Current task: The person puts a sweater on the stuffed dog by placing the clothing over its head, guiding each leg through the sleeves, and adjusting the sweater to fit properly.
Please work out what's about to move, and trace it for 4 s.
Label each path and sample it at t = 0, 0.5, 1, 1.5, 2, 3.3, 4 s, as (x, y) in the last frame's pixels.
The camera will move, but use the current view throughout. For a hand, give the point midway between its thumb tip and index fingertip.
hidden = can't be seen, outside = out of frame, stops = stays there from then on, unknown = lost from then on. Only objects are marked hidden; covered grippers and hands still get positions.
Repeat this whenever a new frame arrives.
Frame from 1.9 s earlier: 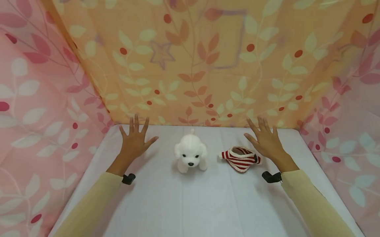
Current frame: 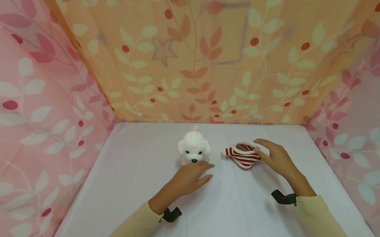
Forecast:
red and white striped sweater: (243, 156) (243, 156) (244, 156) (246, 157) (247, 157) (246, 146) (209, 136)
left hand: (213, 174) (230, 166) (231, 154) (237, 153) (236, 155) (230, 141) (194, 131)
right hand: (255, 147) (256, 149) (254, 152) (255, 153) (258, 153) (259, 141) (221, 129)

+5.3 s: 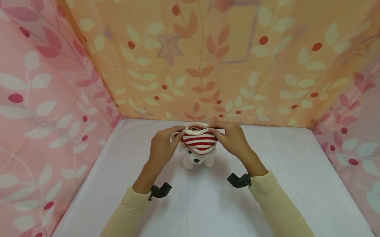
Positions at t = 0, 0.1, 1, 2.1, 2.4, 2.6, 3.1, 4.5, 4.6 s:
left hand: (184, 131) (183, 130) (172, 137) (181, 137) (182, 137) (181, 138) (178, 142) (182, 151) (183, 152)
right hand: (208, 129) (208, 128) (229, 135) (214, 141) (213, 142) (213, 143) (212, 145) (209, 156) (207, 159)

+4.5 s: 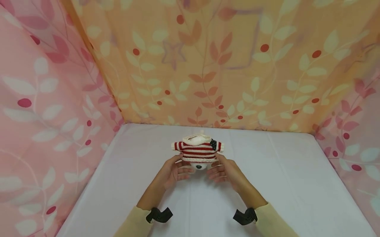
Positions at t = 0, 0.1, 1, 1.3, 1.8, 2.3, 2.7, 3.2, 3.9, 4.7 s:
white stuffed dog: (198, 158) (198, 158) (198, 158) (198, 158) (198, 158) (198, 158) (198, 158) (198, 158) (198, 158) (202, 150)
red and white striped sweater: (198, 150) (198, 150) (199, 159) (199, 157) (198, 155) (198, 156) (200, 157) (200, 157) (200, 157) (202, 165)
left hand: (184, 155) (185, 156) (183, 160) (184, 157) (185, 155) (184, 156) (184, 156) (178, 152) (187, 138) (198, 151)
right hand: (212, 160) (210, 162) (207, 173) (212, 161) (214, 152) (214, 153) (214, 155) (223, 150) (205, 140) (205, 148)

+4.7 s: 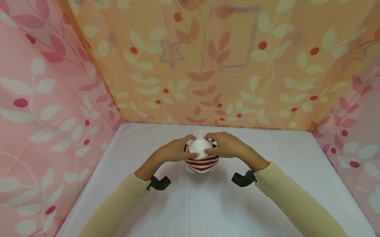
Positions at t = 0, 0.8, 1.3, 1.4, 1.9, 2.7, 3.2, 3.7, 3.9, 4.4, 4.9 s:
red and white striped sweater: (201, 163) (202, 168) (201, 169) (201, 169) (202, 170) (203, 171) (201, 172) (201, 165) stops
left hand: (197, 150) (198, 153) (195, 152) (194, 152) (191, 154) (194, 157) (192, 156) (190, 152) (186, 151) (188, 165) (196, 173)
right hand: (204, 147) (205, 151) (206, 151) (207, 151) (208, 151) (212, 154) (212, 156) (214, 149) (215, 143) (200, 140) (196, 145)

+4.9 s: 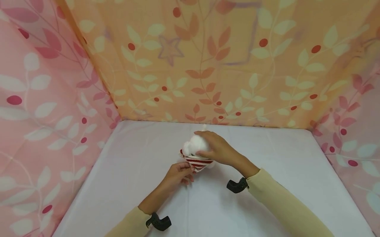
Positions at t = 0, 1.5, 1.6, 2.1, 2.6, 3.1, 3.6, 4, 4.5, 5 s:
white stuffed dog: (198, 146) (201, 148) (202, 148) (202, 148) (202, 148) (204, 145) (211, 153) (215, 161) stops
red and white striped sweater: (198, 163) (200, 164) (201, 164) (202, 165) (202, 164) (205, 154) (209, 145) (215, 149) stops
left hand: (195, 171) (188, 160) (188, 158) (190, 154) (193, 155) (196, 154) (200, 160) (202, 164) (200, 156) (201, 155)
right hand: (195, 144) (209, 134) (215, 133) (216, 150) (212, 154) (212, 152) (219, 153) (223, 161) (224, 159) (226, 150)

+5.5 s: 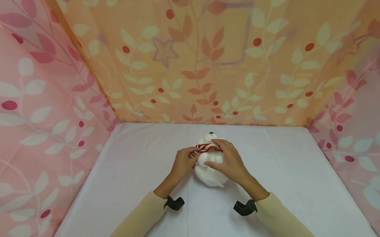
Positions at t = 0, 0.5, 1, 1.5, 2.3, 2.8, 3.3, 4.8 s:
white stuffed dog: (211, 161) (209, 160) (210, 161) (210, 161) (212, 161) (215, 162) (216, 163) (218, 163)
red and white striped sweater: (206, 147) (207, 148) (208, 149) (209, 150) (208, 151) (210, 151) stops
left hand: (201, 153) (201, 153) (201, 151) (202, 155) (206, 159) (209, 162) (213, 167) (201, 150)
right hand: (208, 152) (206, 152) (207, 151) (208, 150) (210, 150) (213, 151) stops

